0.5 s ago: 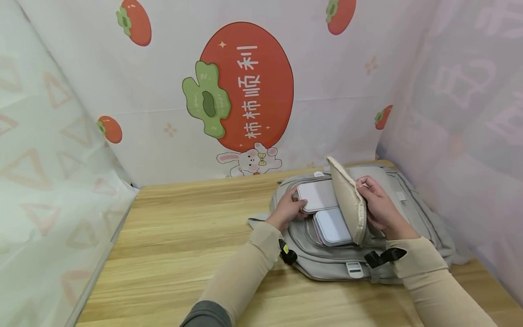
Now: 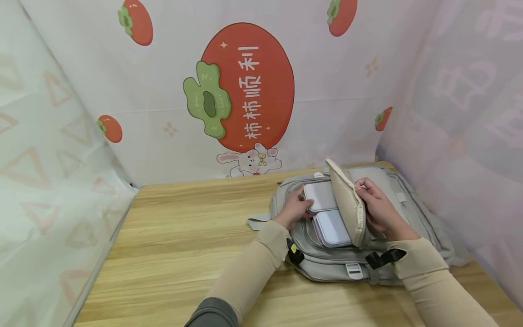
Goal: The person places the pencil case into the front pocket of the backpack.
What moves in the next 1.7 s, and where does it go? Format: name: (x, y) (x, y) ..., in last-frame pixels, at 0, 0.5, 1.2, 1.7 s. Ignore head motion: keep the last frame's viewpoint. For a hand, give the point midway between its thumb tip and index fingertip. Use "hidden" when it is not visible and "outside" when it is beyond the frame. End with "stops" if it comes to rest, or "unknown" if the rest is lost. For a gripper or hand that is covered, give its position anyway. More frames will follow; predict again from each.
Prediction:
left hand: (310, 193) (312, 192) (267, 216) (255, 230)
right hand: (357, 188) (343, 191) (308, 210) (309, 212)

